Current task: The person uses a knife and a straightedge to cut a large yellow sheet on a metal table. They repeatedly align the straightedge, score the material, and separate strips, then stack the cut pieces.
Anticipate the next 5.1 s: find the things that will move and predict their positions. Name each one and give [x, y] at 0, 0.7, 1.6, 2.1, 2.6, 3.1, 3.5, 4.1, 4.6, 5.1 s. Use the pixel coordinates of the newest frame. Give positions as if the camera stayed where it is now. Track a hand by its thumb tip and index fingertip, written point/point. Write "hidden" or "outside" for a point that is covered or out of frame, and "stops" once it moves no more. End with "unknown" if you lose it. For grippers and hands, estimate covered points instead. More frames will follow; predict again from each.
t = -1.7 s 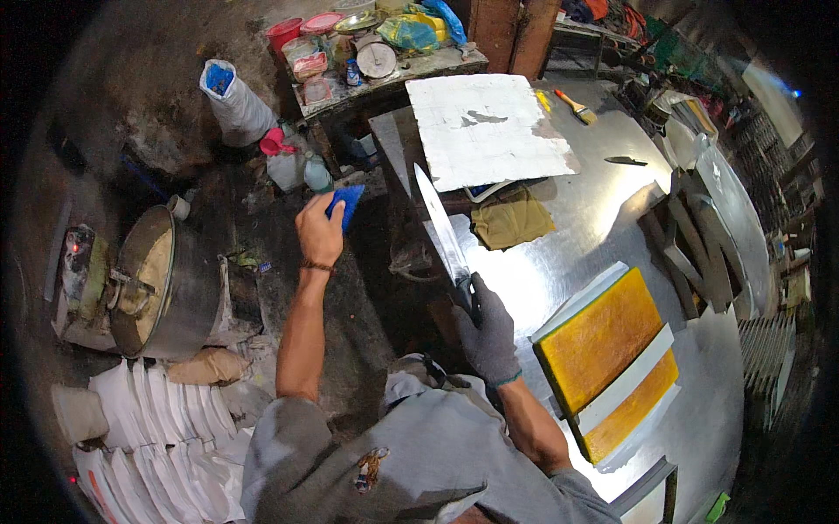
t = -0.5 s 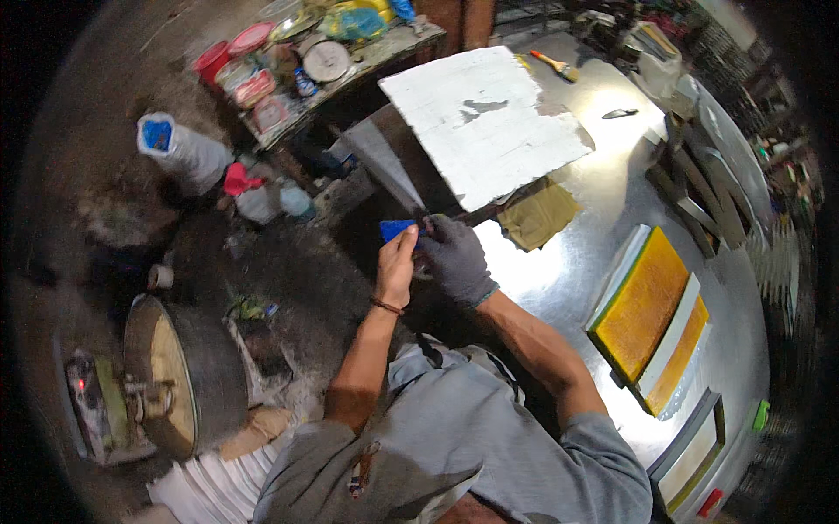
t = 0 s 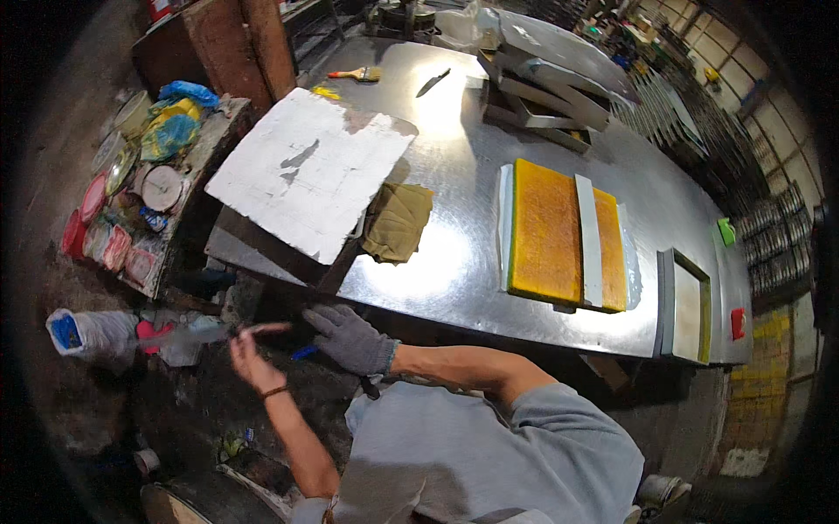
long knife with black handle: [197, 335] [367, 290] [376, 298] [339, 290] [334, 307] [291, 327] [274, 396] [369, 263] [488, 276] [455, 262]
blue plastic scraper: [304, 351] [381, 201] [377, 225] [395, 220] [367, 246] [327, 318] [275, 279] [275, 264] stops
folded olive cloth: [397, 221] [397, 221] [397, 221] [397, 221] [397, 221] [397, 221] [397, 221] [397, 221] [397, 218] [412, 262]
left hand: [243, 333]/[245, 329] [362, 350]/[362, 338] [373, 350]/[370, 340] [340, 353]/[326, 343] [334, 358]/[323, 349] [304, 379]/[289, 371] [304, 433]/[286, 431] [326, 330]/[326, 316] [397, 253]/[394, 236] [404, 286]/[402, 246]
right hand: [323, 341]/[318, 329] [397, 207]/[404, 187] [387, 235]/[390, 220] [402, 219]/[407, 210] [375, 250]/[381, 241] [338, 316]/[344, 305] [298, 293]/[297, 285] [352, 337]/[347, 327] [481, 318]/[477, 326] [459, 311]/[467, 289]

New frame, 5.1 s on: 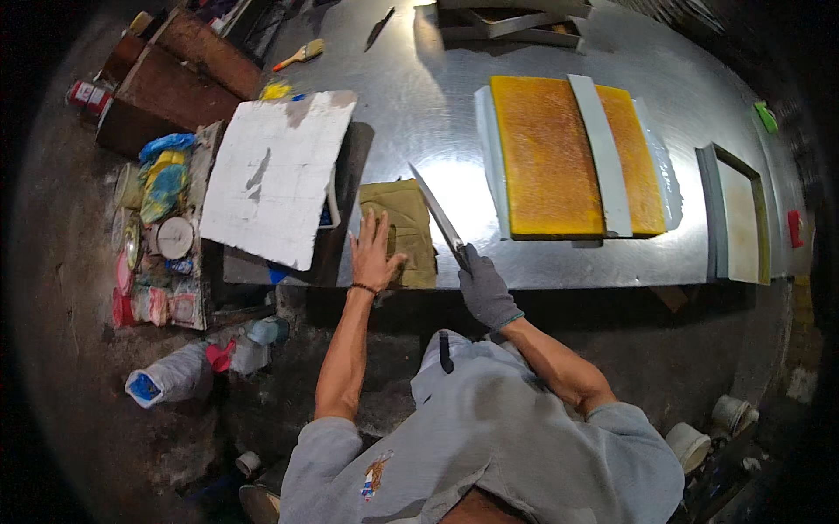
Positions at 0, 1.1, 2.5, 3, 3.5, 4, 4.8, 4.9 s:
long knife with black handle: [442, 220] [450, 286] [691, 230] [633, 217] [626, 203] [668, 212] stops
folded olive cloth: [397, 233] [400, 222] [391, 211] stops
long white straightedge: [602, 153] [602, 153] [602, 153] [600, 153] [591, 153] [618, 157] stops
left hand: [402, 256]/[387, 217] [389, 243]/[380, 227] [346, 308]/[352, 292] [584, 143]/[556, 110] [599, 151]/[577, 113] [631, 155]/[611, 119] stops
right hand: [460, 272]/[464, 245] [463, 315]/[467, 328] [675, 268]/[673, 267] [618, 262]/[622, 260] [608, 247]/[612, 245] [636, 250]/[639, 246] [638, 249]/[641, 237] [638, 248]/[641, 238]

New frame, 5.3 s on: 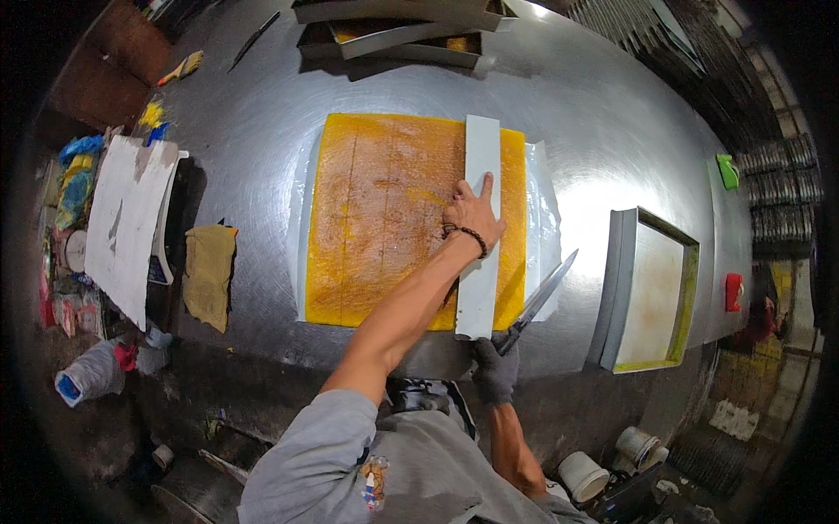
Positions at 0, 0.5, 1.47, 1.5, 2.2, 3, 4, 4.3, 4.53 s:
long knife with black handle: [539, 300] [538, 305] [531, 319] [537, 313] [501, 172] [528, 162] [532, 182] [524, 278] [510, 296]
long white straightedge: [480, 227] [481, 228] [482, 231] [483, 231] [463, 227] [481, 228] [471, 230] [463, 227] [458, 226]
left hand: [502, 225]/[485, 175] [506, 226]/[486, 175] [495, 233]/[486, 179] [494, 233]/[486, 179] [465, 239]/[472, 175] [488, 244]/[484, 181] [480, 244]/[475, 177] [468, 236]/[465, 172] [463, 231]/[463, 168]
right hand: [481, 341]/[490, 332] [482, 338]/[490, 327] [490, 344]/[499, 334] [495, 344]/[504, 334] [492, 226]/[508, 201] [502, 223]/[509, 214] [507, 243]/[516, 236] [493, 334]/[501, 335] [471, 345]/[479, 347]

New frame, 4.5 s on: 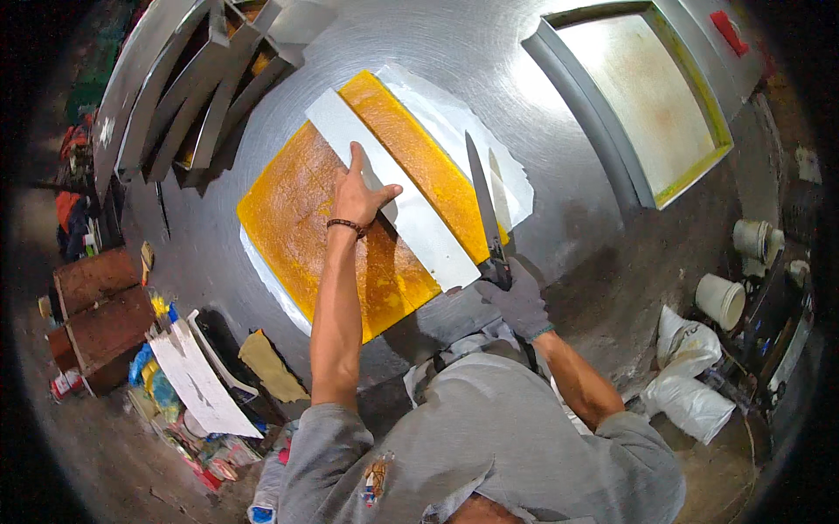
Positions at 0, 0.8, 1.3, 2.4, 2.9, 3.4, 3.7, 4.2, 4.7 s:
long knife with black handle: [486, 210] [372, 124] [360, 120] [370, 131] [386, 149] [418, 199] [431, 212] [470, 261] [478, 271]
long white straightedge: [392, 190] [383, 185] [374, 172] [392, 170] [410, 179] [409, 194] [416, 201] [435, 204] [429, 209]
left hand: [398, 191]/[351, 144] [397, 194]/[352, 145] [389, 198]/[355, 147] [389, 201]/[351, 147] [388, 199]/[349, 147] [383, 195]/[343, 146] [384, 192]/[344, 144] [380, 191]/[341, 144] [370, 187]/[337, 140]
right hand: [481, 283]/[493, 278] [401, 176]/[400, 144] [384, 168]/[387, 138] [398, 188]/[402, 167] [420, 205]/[418, 182] [451, 248]/[447, 223] [458, 259]/[453, 233] [489, 298]/[482, 265] [498, 320]/[493, 284]

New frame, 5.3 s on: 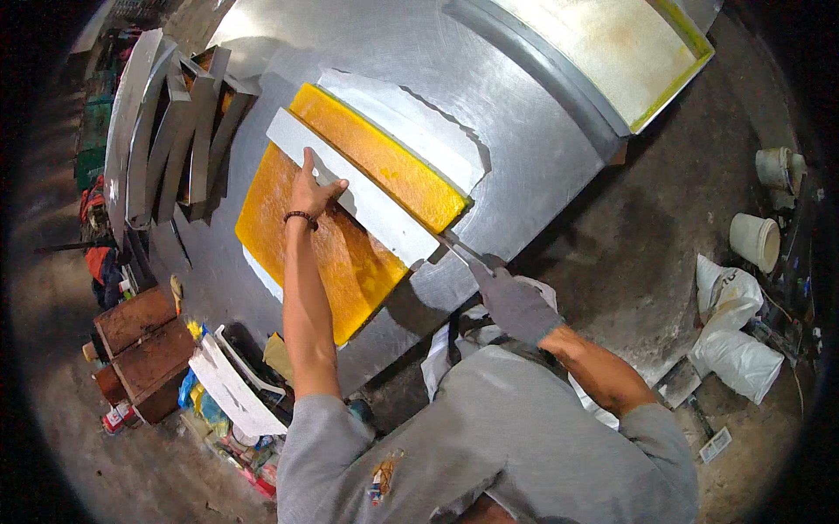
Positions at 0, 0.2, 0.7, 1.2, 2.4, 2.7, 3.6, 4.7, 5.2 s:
long knife with black handle: [464, 252] [475, 264] [531, 257] [490, 215] [420, 79] [479, 155] [533, 207] [398, 297] [342, 365]
long white straightedge: [353, 187] [352, 190] [336, 189] [276, 350] [270, 374] [270, 374] [270, 374] [263, 372] [257, 343]
large yellow slab on white liner: [346, 208] [346, 208] [346, 208] [346, 208] [346, 209] [341, 222] [331, 246] stops
left hand: [346, 185]/[306, 152] [346, 186]/[304, 152] [336, 158]/[292, 154] [285, 343]/[256, 332] [304, 292]/[302, 295] [274, 257]/[275, 256] [356, 350]/[358, 354] [266, 398]/[274, 370] [246, 367]/[257, 335]
right hand: [496, 303]/[484, 268] [514, 320]/[507, 285] [559, 310]/[557, 278] [508, 286]/[513, 266] [448, 143]/[464, 131] [473, 229]/[490, 222] [506, 268]/[517, 265] [405, 345]/[416, 345] [364, 401]/[377, 398]

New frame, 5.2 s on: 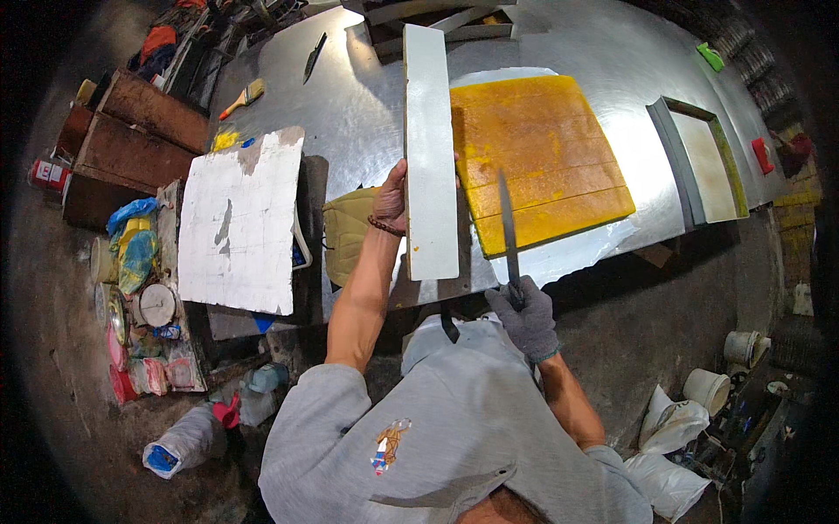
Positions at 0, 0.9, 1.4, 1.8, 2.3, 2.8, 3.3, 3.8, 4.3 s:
long knife with black handle: [509, 238] [500, 117] [485, 143] [556, 188] [562, 214] [552, 208] stops
long white straightedge: [430, 153] [338, 117] [281, 142] [375, 138] [486, 178] [483, 172] [485, 171] [488, 170] [482, 168]
left hand: [398, 159]/[443, 146] [360, 182]/[359, 122] [285, 180]/[283, 138] [392, 157]/[353, 123] [510, 182]/[488, 149] [506, 183]/[485, 153] [507, 184]/[485, 154] [509, 183]/[487, 153] [491, 179]/[471, 157]
right hand: [492, 294]/[509, 299] [467, 235]/[459, 198] [455, 237]/[460, 232] [508, 256]/[523, 252] [513, 267]/[530, 270] [515, 264]/[525, 264] [515, 261]/[524, 264] stops

